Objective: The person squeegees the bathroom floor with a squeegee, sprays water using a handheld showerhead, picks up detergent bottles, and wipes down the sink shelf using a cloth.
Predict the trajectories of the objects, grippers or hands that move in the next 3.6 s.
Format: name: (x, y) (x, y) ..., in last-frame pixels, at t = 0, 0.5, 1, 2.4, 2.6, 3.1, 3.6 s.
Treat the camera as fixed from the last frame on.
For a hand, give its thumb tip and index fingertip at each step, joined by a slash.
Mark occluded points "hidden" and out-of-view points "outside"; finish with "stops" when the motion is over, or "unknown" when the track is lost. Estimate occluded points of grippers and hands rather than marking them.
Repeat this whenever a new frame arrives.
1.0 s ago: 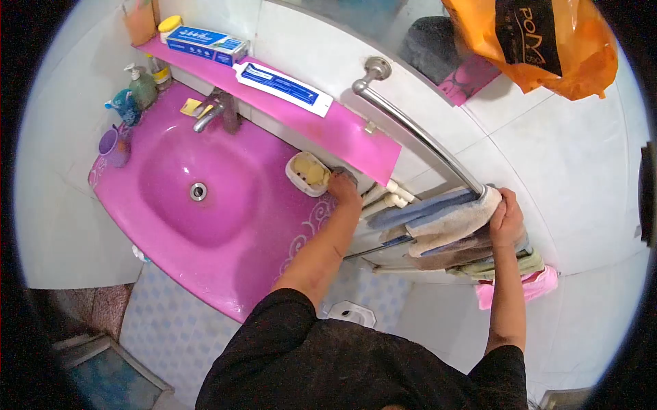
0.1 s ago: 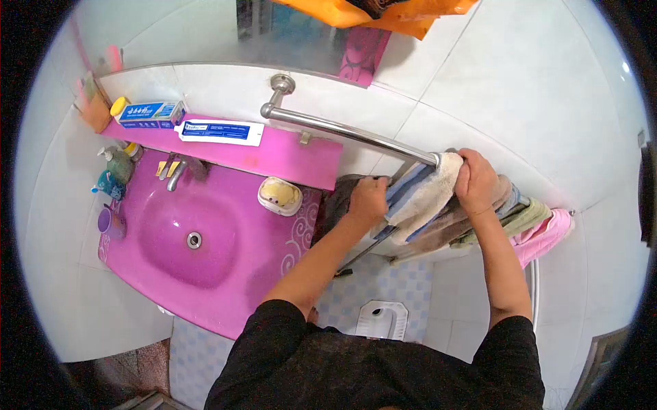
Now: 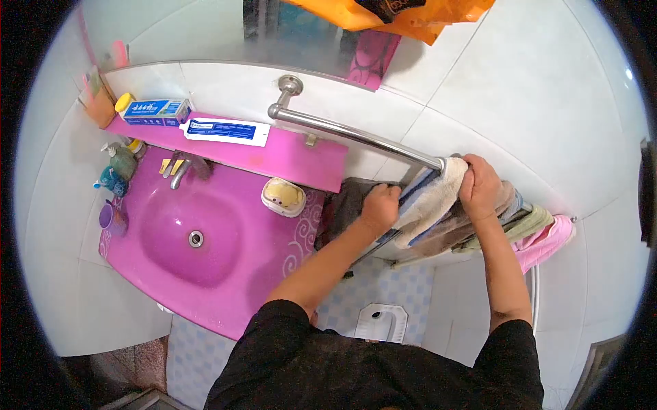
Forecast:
gray, red and navy cloth: (347, 203) (334, 219) (401, 299) (372, 327) (331, 332) (263, 332) (142, 372)
left hand: (395, 200)/(394, 194) (372, 202)/(373, 194) (380, 311)/(389, 297) (284, 325)/(321, 320) (292, 336)/(318, 322) (229, 311)/(223, 287) (131, 252)/(124, 233)
right hand: (471, 169)/(468, 159) (474, 170)/(472, 161) (371, 300)/(364, 293) (409, 297)/(393, 272) (357, 302)/(344, 279) (261, 336)/(250, 307) (129, 356)/(122, 318)

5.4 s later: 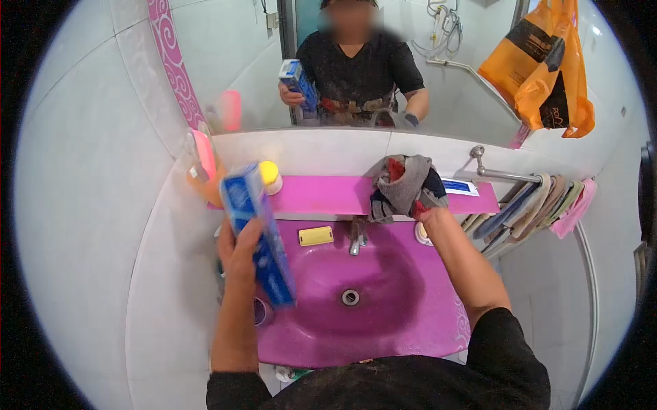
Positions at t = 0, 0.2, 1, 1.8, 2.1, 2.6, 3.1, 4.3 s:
gray, red and navy cloth: (407, 187) (386, 182) (391, 174) (340, 168) (418, 204) (512, 320) (580, 327) (529, 397)
blue toothpaste box: (258, 235) (251, 302) (280, 330) (271, 345) (285, 295) (362, 193) (368, 202) (368, 202)
left hand: (258, 221)/(256, 209) (225, 285)/(250, 279) (259, 314)/(280, 312) (257, 334)/(267, 328) (289, 286)/(280, 267) (373, 206)/(382, 177) unknown
right hand: (390, 179)/(394, 177) (397, 157)/(382, 156) (372, 159)/(385, 157) (328, 154)/(332, 152) (402, 184)/(411, 189) (512, 307)/(509, 301) (579, 328)/(584, 308) (531, 393)/(530, 388)

